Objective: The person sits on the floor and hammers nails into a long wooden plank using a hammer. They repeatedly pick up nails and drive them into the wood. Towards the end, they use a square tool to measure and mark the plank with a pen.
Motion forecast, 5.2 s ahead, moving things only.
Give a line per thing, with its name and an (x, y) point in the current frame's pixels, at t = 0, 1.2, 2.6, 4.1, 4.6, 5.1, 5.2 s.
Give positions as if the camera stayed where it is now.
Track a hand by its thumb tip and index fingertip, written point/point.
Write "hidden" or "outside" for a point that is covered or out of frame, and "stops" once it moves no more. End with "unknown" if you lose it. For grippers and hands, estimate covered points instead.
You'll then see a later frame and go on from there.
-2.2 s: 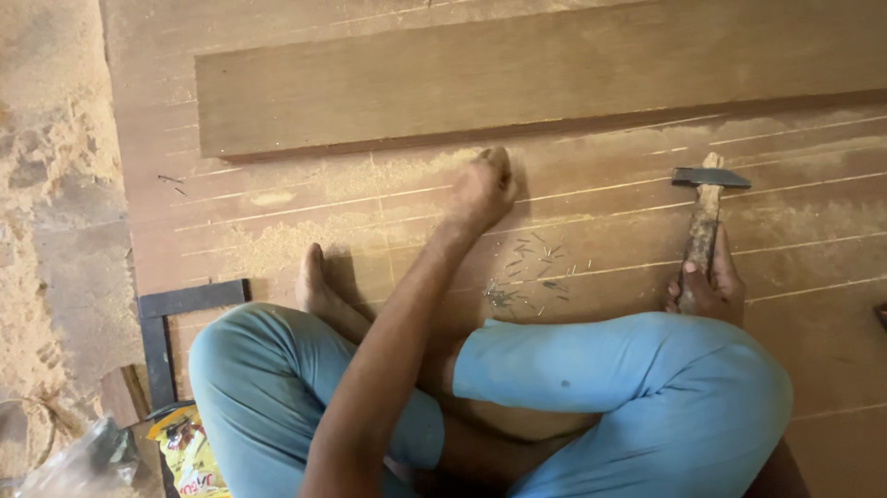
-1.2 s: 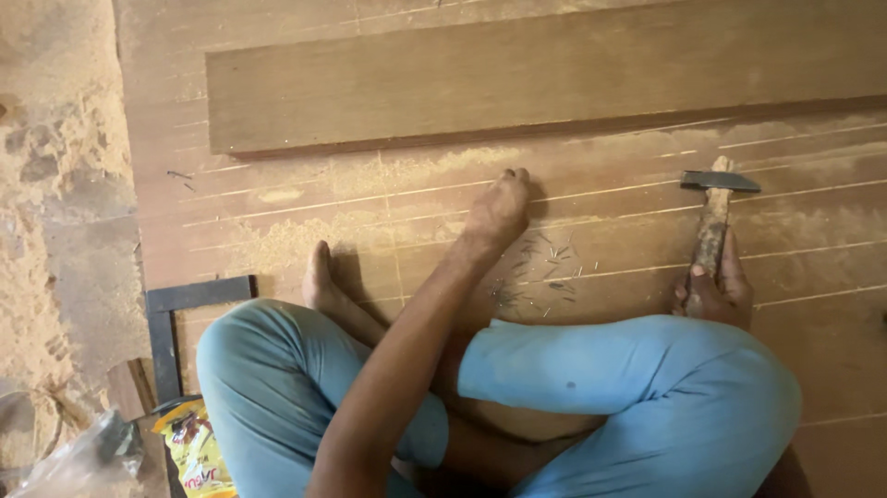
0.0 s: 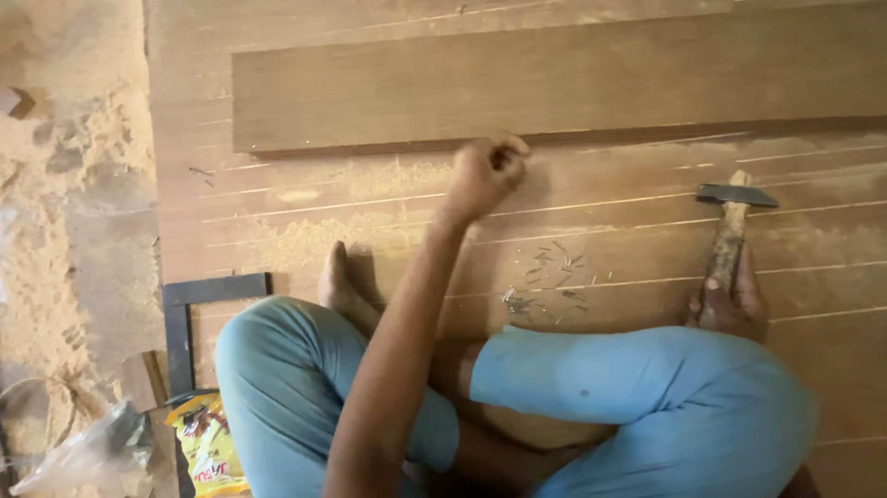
wooden-handled hammer: (729, 238) (436, 137) (504, 69) (417, 120) (469, 122) (454, 160) (509, 146)
small metal nail: (516, 152) (387, 140) (395, 138) hidden hidden hidden hidden
left hand: (516, 160)/(522, 156) (397, 145)/(366, 112) (385, 151)/(384, 109) (378, 156)/(372, 90) (386, 160)/(380, 100) (393, 154)/(374, 106) (393, 149)/(373, 109)
right hand: (708, 281)/(738, 241) (463, 210)/(462, 136) (527, 151)/(529, 65) (450, 177)/(445, 114) (462, 201)/(452, 144) (490, 228)/(484, 162) (529, 227)/(542, 156)

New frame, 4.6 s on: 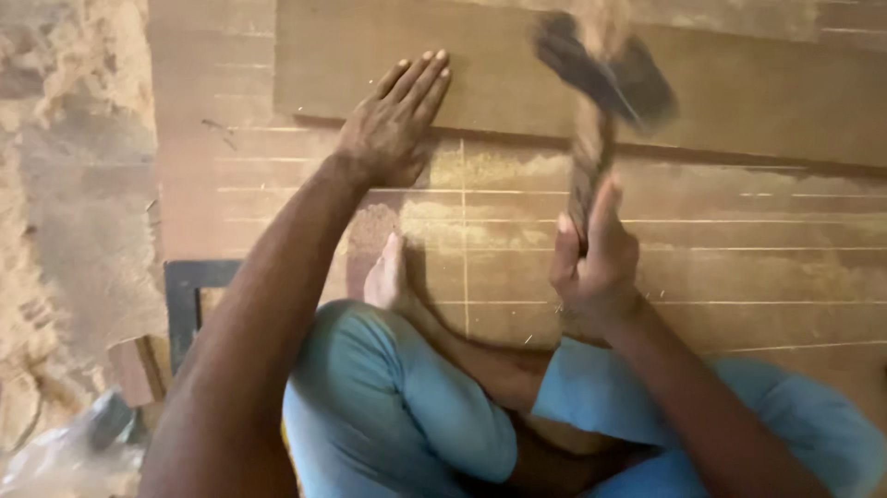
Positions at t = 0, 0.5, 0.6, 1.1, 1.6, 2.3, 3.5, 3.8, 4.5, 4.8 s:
wooden-handled hammer: (595, 138) (544, 168) (623, 169) (857, 228) (859, 236) (861, 233) (770, 223) (753, 222) (687, 203) (632, 189)
small metal nail: hidden hidden hidden hidden hidden hidden (522, 156) (542, 151) (555, 147) (550, 150)
left hand: (442, 144)/(449, 73) (445, 136)/(435, 76) (443, 129)/(430, 78) (586, 286)/(603, 275) (589, 272)/(610, 257) (592, 288)/(600, 264) (511, 146)/(521, 136) (546, 151)/(534, 144) (562, 148)/(562, 123) (555, 154)/(549, 115)
right hand: (556, 221)/(574, 162) (569, 249)/(578, 177) (623, 260)/(658, 187) (798, 280)/outside (801, 285)/outside (799, 284)/outside (728, 279)/(791, 217) (713, 279)/(775, 216) (657, 277)/(716, 210) (618, 270)/(653, 204)

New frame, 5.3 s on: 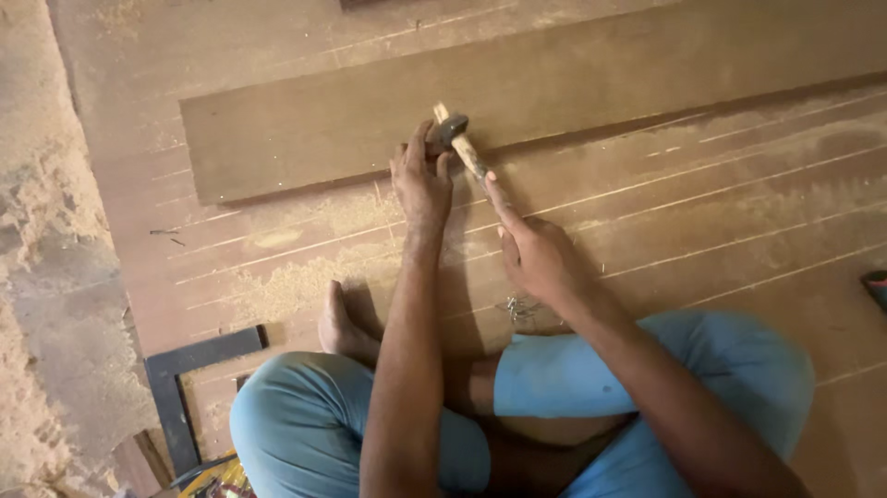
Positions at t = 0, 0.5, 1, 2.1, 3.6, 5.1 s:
wooden-handled hammer: (474, 163) (555, 117) (488, 147) (545, 147) (739, 139) (589, 156)
left hand: (445, 160)/(426, 122) (423, 160)/(419, 131) (435, 177)/(405, 115) (424, 181)/(402, 117) (561, 267)/(563, 245) (508, 142)/(508, 133)
right hand: (501, 230)/(496, 167) (564, 203)/(586, 123) (512, 228)/(515, 164) (514, 232)/(548, 188) (716, 202)/(788, 136) (593, 232)/(631, 160)

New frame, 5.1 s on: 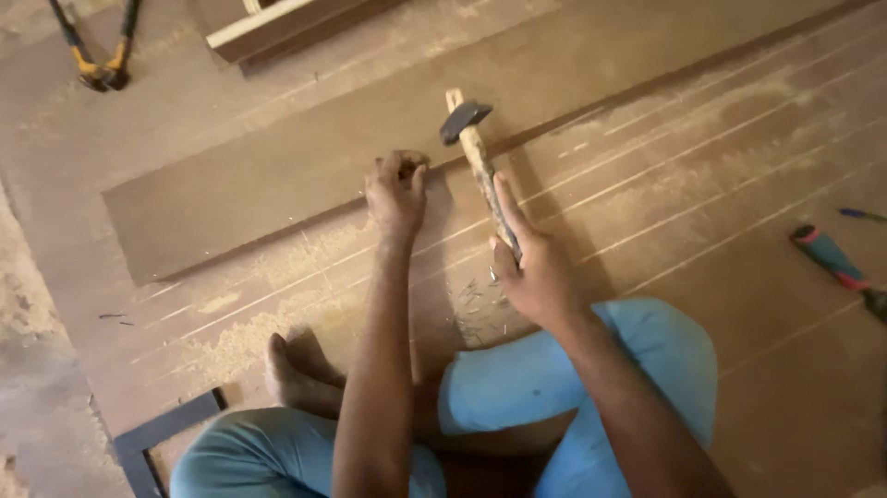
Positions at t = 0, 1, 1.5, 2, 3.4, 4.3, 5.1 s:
wooden-handled hammer: (482, 172) (447, 189) (518, 143) (524, 148) (733, 219) stops
left hand: (422, 169)/(418, 161) (430, 177)/(399, 139) (399, 183)/(397, 163) (416, 187)/(400, 119) (471, 102)/(448, 60) (508, 77)/(479, 50) (506, 73)/(482, 54)
right hand: (497, 243)/(508, 172) (471, 253)/(464, 194) (516, 216)/(538, 149) (525, 232)/(543, 171) (576, 149)/(596, 161) (584, 128)/(595, 140) (584, 123)/(592, 134)

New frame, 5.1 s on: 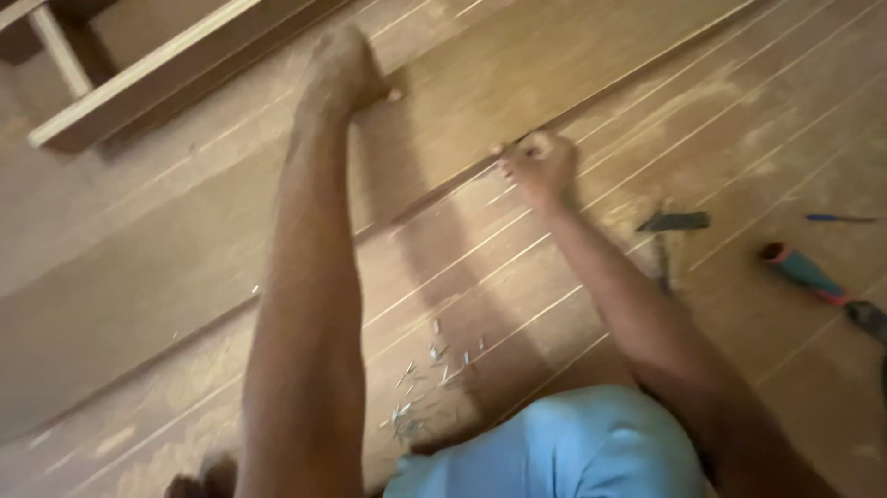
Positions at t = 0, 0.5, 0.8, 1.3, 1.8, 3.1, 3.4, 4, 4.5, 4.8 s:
wooden-handled hammer: (664, 253) (664, 253) (664, 253) (664, 253) (664, 253) (706, 244) (387, 271) (308, 275) (367, 243) (341, 237)
left hand: (400, 90)/(368, 68) (402, 82)/(378, 71) (398, 75)/(366, 59) (326, 259)/(295, 205) (309, 264)/(287, 219) (307, 271)/(260, 207) (307, 272)/(244, 207) (307, 266)/(247, 202) (310, 266)/(253, 200) (305, 263)/(241, 193)
right hand: (498, 144)/(509, 156) (496, 135)/(511, 152) (495, 137)/(508, 142) (504, 139)/(518, 148) (502, 136)/(511, 144) (708, 283)/(687, 274) (462, 317)/(444, 244) (412, 309)/(354, 246) (442, 296)/(417, 240) (422, 271)/(391, 218)

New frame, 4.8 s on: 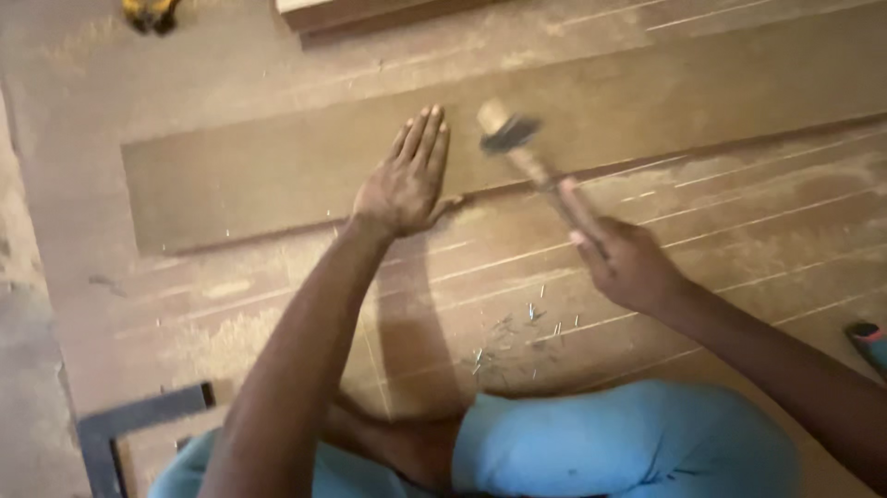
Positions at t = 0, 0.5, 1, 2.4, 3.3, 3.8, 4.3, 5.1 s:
wooden-handled hammer: (542, 177) (638, 241) (568, 203) (768, 236) (760, 235) (694, 211) (596, 201) (586, 198)
small metal nail: hidden hidden hidden hidden (550, 197) (550, 185) stops
left hand: (468, 198)/(442, 121) (466, 205)/(443, 131) (470, 210)/(449, 132) (544, 322)/(544, 299) (551, 203)/(556, 190) (548, 188)/(557, 161) (547, 188)/(546, 145) (542, 188)/(530, 133)
right hand: (580, 236)/(581, 179) (598, 273)/(593, 230) (602, 266)/(602, 194) (733, 284)/(804, 236) (721, 283)/(788, 237) (664, 288)/(733, 227) (592, 284)/(631, 220) (582, 287)/(613, 219)

